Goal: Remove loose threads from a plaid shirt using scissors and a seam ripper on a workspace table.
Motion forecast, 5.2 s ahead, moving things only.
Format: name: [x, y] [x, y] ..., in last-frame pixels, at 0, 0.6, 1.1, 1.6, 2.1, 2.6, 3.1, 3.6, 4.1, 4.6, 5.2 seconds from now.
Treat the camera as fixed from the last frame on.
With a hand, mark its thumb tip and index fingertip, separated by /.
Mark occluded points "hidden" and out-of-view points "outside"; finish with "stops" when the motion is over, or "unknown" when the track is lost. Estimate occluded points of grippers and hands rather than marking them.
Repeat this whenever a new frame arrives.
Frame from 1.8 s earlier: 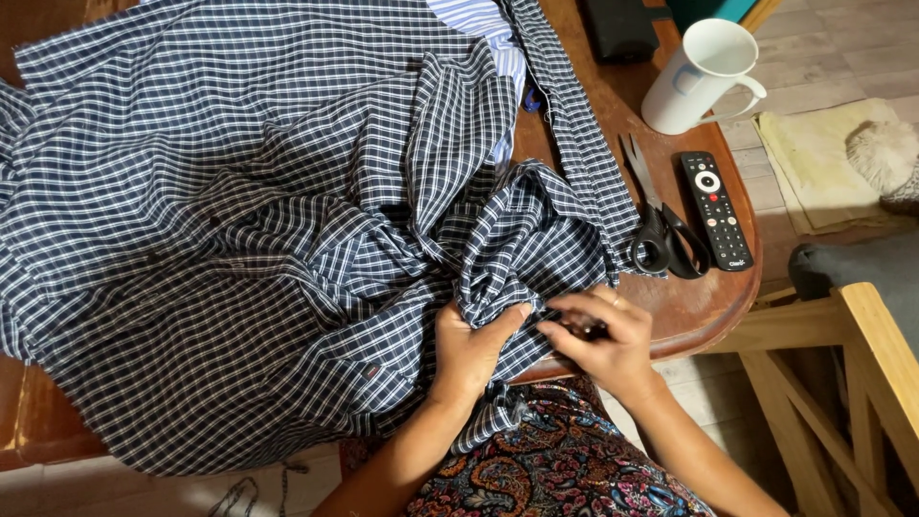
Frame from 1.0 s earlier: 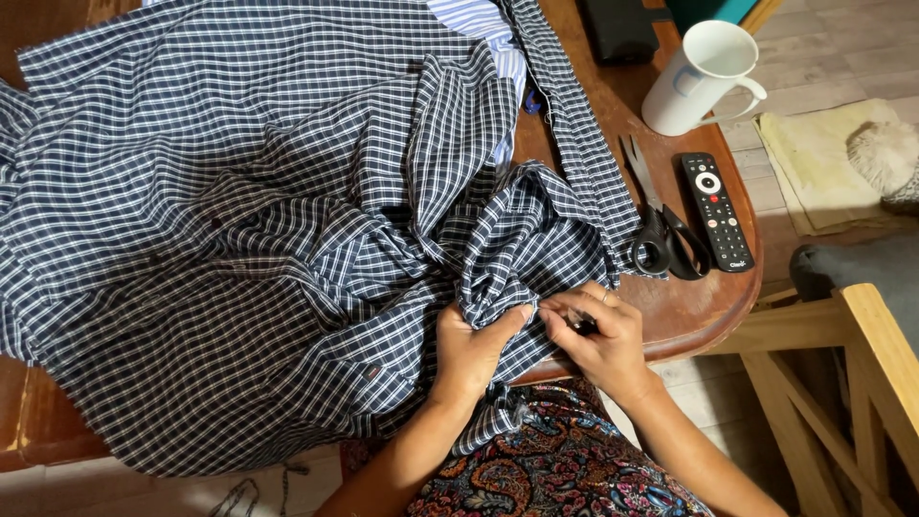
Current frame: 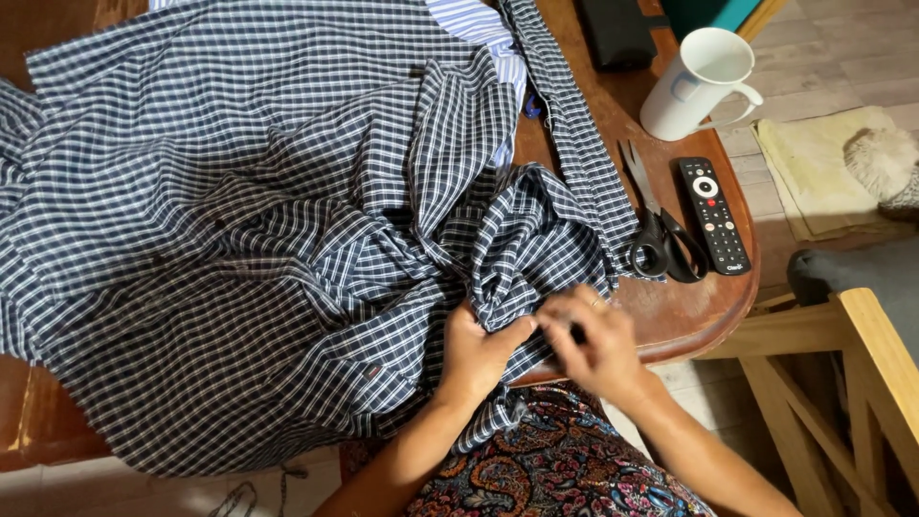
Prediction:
small black thread snips: [572, 330] [601, 292] [636, 253] [552, 318] [548, 317] [555, 311] [596, 300] [582, 314] [622, 256] [533, 251] [508, 328]
left hand: [537, 334]/[517, 315] [540, 330]/[516, 310] [532, 327]/[504, 308] [528, 323]/[504, 305] [533, 318]/[509, 298] [526, 319]/[503, 299] [525, 314]/[507, 294] [455, 270]/[439, 255] [490, 318]/[489, 308] [489, 322]/[491, 322] [489, 327]/[497, 317]
right hand: [543, 320]/[539, 317] [576, 287]/[571, 290] [589, 261]/[614, 204] [550, 324]/[544, 356] [539, 320]/[543, 358] [544, 316]/[541, 352] [553, 301]/[563, 280] [551, 331]/[561, 334] [604, 258]/[587, 252] [534, 264]/[513, 270] [504, 342]/[510, 365]

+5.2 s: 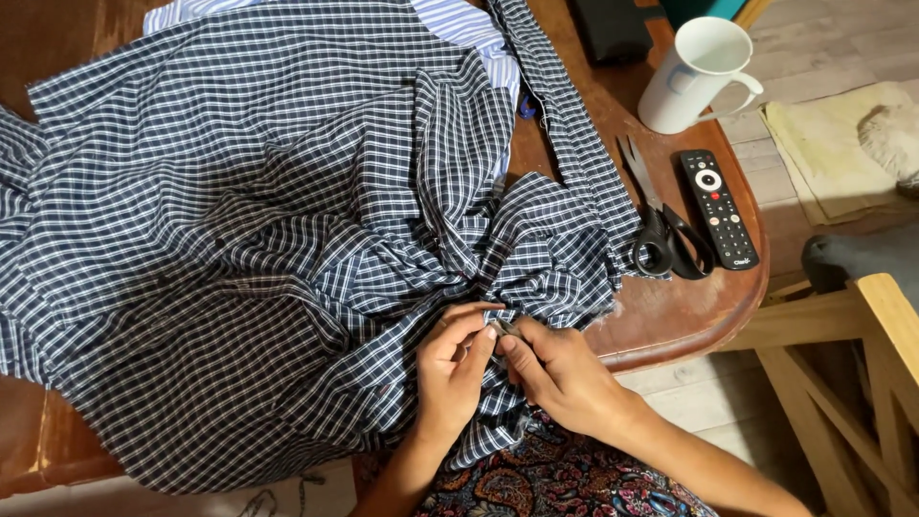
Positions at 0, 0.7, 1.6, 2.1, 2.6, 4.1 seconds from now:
right hand: [505, 345]/[512, 368] [507, 344]/[515, 367] [511, 340]/[523, 371] [512, 341]/[518, 365] [508, 344]/[523, 342] [514, 347]/[535, 338]

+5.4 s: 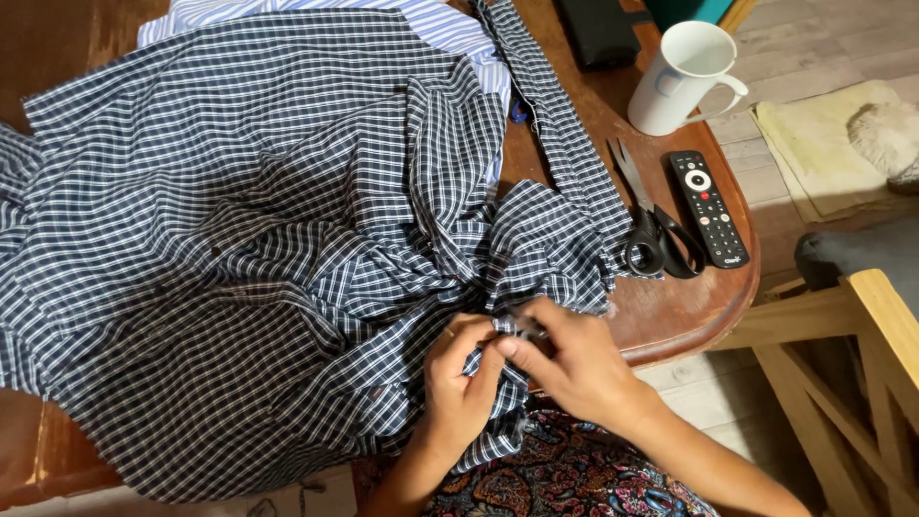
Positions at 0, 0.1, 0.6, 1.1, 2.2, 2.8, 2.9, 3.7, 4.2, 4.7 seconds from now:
small black thread snips: [528, 330] [562, 323] [545, 330] [567, 301] [523, 342] stops
right hand: [503, 346]/[513, 335] [522, 332]/[527, 333] [506, 332]/[505, 324] [527, 312]/[518, 269] [520, 359]/[524, 348] [520, 356]/[530, 347] stops

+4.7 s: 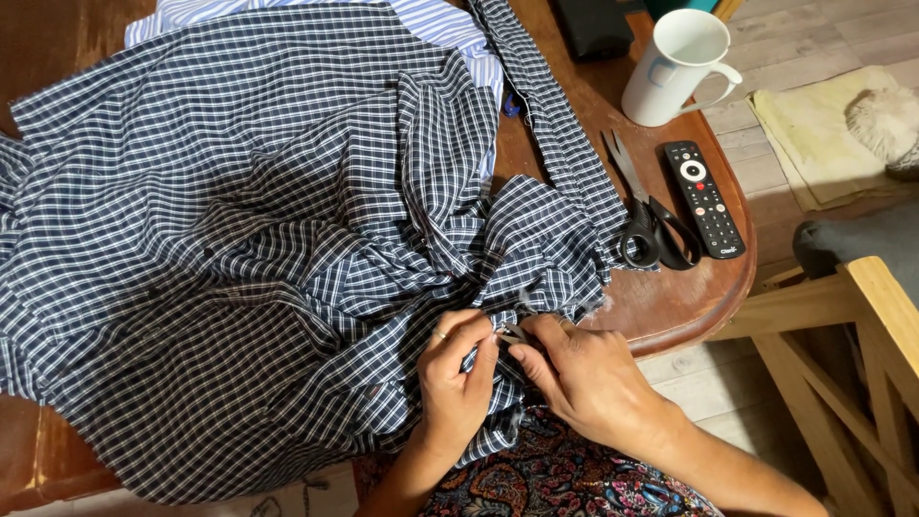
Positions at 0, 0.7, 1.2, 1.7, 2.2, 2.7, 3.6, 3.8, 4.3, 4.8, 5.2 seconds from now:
small black thread snips: [518, 336] [518, 334] [515, 336] [516, 336] [516, 336] [530, 316] [521, 330] [522, 330] [526, 320] [553, 323] [554, 318]
right hand: [515, 352]/[527, 338] [516, 350]/[528, 341] [515, 353]/[527, 343] [516, 351]/[528, 341] [515, 352]/[527, 338] [540, 333]/[535, 347] [517, 343]/[533, 374] [519, 345]/[529, 372] [524, 340]/[526, 360] [525, 333]/[521, 322] [510, 327]/[506, 324]

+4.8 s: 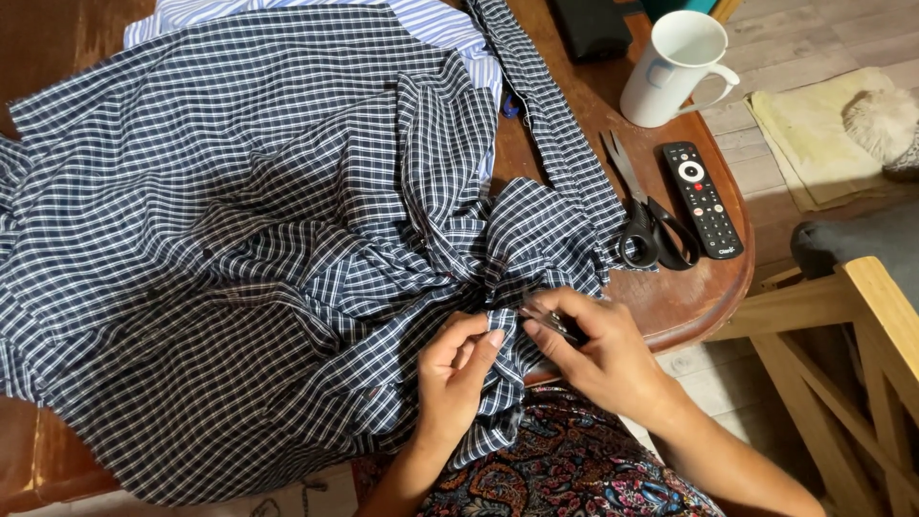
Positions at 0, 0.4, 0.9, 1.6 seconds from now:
small black thread snips: [553, 322] [555, 316] [550, 313] [535, 344]
right hand: [526, 332]/[521, 320] [510, 325]/[506, 322] [516, 314]/[517, 314] [535, 362]/[536, 359]

